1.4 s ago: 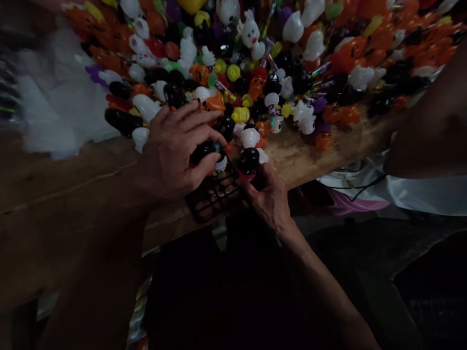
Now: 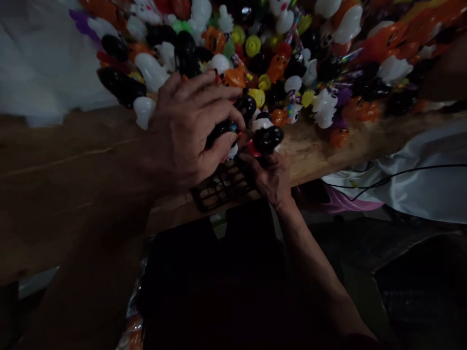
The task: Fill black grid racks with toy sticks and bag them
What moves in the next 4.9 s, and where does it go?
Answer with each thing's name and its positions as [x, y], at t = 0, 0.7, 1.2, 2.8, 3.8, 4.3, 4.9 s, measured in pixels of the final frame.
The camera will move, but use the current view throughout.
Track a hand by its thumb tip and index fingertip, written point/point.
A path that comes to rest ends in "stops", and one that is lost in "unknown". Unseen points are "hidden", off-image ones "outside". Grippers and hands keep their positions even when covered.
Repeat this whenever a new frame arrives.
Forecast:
black-hat toy stick with red collar: [266, 139] [252, 139] [248, 148] [256, 128] stops
black-hat toy stick with purple collar: hidden hidden hidden [308, 150] [342, 166] [326, 146] [232, 189]
left hand: [232, 135]/[241, 127] [230, 138]/[243, 128] [245, 155]/[245, 123] [146, 196]/[140, 191] [199, 164]/[186, 170] [201, 165]/[191, 172] [177, 126]/[173, 116]
right hand: [242, 152]/[240, 157] [246, 158]/[242, 164] [237, 158]/[232, 157] [296, 189]/[294, 186] [309, 165]/[313, 175] [313, 167]/[318, 156] [253, 190]/[248, 180]

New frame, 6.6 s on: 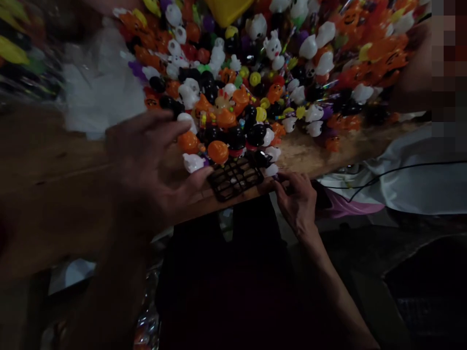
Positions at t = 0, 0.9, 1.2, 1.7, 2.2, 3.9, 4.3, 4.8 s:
black-hat toy stick with purple collar: [266, 162] [266, 176] [257, 174] [241, 190] [242, 181] [210, 202] [218, 194] [220, 189]
right hand: [274, 183]/[274, 179] [263, 197]/[254, 198] [249, 199]/[245, 202] [230, 191]/[226, 195] [228, 191]/[229, 197] [226, 190]/[219, 191] [227, 189]/[218, 186] [242, 192]/[233, 188]

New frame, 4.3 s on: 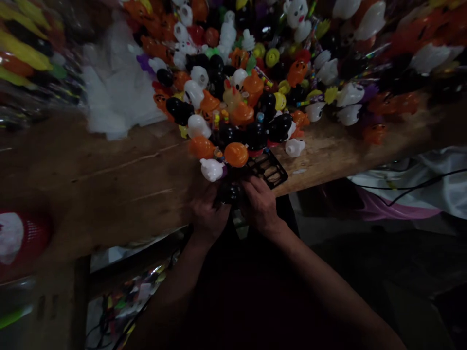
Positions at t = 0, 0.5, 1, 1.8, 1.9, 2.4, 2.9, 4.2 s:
black-hat toy stick with purple collar: [230, 193] [227, 190] [234, 190] [229, 186] [229, 189] [230, 185] [228, 188] [218, 186]
right hand: [238, 189]/[229, 185] [255, 193]/[245, 189] [254, 188]/[243, 186] [243, 194]/[239, 189] [238, 197]/[236, 188] [238, 191]/[234, 192] [237, 195]/[230, 188] [280, 65]/[279, 77]

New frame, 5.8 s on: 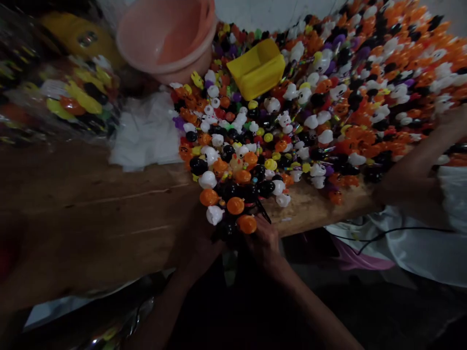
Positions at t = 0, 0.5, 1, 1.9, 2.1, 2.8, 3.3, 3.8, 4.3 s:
white ghost toy stick: hidden hidden hidden [268, 175] [299, 171] [271, 209] [247, 207] [247, 213] [247, 213]
left hand: [225, 230]/[225, 217] [227, 228]/[220, 221] [252, 230]/[265, 202] [239, 214]/[248, 185] [245, 216]/[252, 184] [243, 208]/[253, 186] [255, 215]/[263, 184] [250, 218]/[258, 182] [254, 213]/[273, 185]
right hand: [244, 224]/[244, 236] [243, 229]/[239, 226] [299, 189]/[291, 183] [283, 171]/[279, 173] [295, 192]/[291, 195] [254, 219]/[250, 220] [239, 220]/[240, 222] [255, 219]/[249, 212] [289, 163]/[284, 161]

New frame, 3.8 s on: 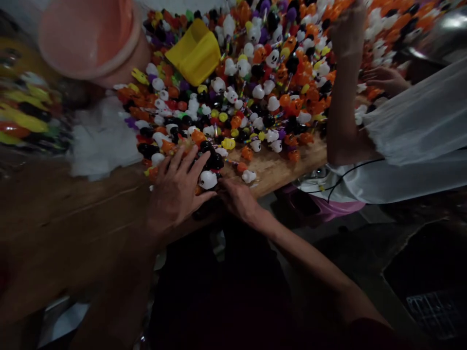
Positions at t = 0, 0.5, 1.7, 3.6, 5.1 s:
white ghost toy stick with yellow collar: hidden [258, 123] [236, 178] [219, 174] [219, 174]
left hand: [212, 187]/[209, 152] [216, 182]/[224, 152] [206, 168]/[212, 151] [213, 218]/[218, 205] [253, 163]/[258, 169]
right hand: [222, 189]/[217, 185] [248, 134]/[245, 133] [234, 193]/[232, 193] [232, 154]/[232, 153] [275, 191]/[273, 179]

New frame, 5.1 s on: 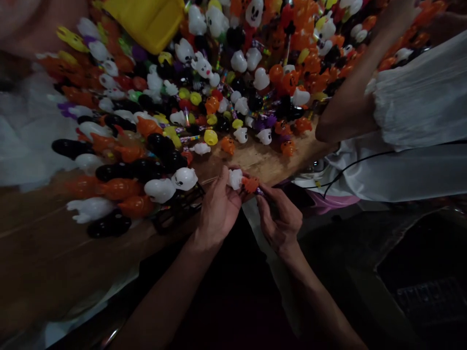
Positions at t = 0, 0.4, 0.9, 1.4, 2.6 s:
white ghost toy stick with orange collar: [239, 181] [239, 191] [240, 190] [234, 192] [199, 206]
left hand: [230, 162]/[237, 169] [241, 171]/[241, 179] [246, 177]/[247, 183] [241, 189]/[237, 178] [176, 223]/[177, 217]
right hand: [259, 199]/[255, 185] [251, 205]/[245, 192] [250, 199]/[246, 192] [246, 211]/[241, 202] [183, 219]/[184, 221]

